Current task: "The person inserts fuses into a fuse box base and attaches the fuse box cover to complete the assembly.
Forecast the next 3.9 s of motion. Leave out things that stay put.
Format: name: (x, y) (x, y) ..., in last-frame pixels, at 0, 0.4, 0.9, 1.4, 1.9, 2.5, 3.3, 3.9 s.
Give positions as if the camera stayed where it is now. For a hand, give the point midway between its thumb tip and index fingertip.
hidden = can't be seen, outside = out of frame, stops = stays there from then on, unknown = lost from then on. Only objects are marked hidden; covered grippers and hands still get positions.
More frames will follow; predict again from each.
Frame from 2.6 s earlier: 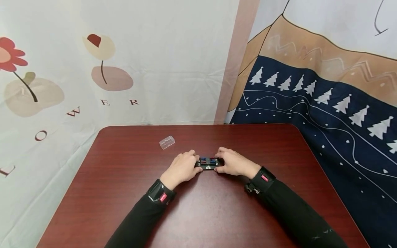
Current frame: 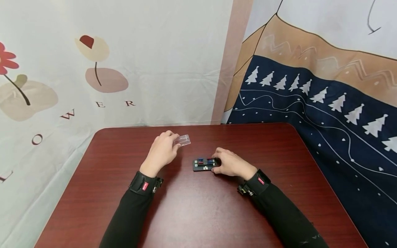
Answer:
clear plastic fuse box cover: (182, 141) (194, 147) (201, 153) (204, 156) (205, 159) stops
left hand: (180, 142) (192, 147) (199, 153) (203, 157) (204, 160) (204, 161) (199, 156) (202, 160)
right hand: (213, 166) (213, 166) (212, 166) (213, 166) (213, 166) (213, 166) (210, 157) (210, 160)

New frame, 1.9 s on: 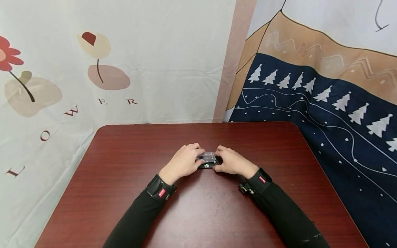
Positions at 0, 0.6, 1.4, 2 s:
right hand: (214, 165) (214, 164) (212, 156) (212, 158)

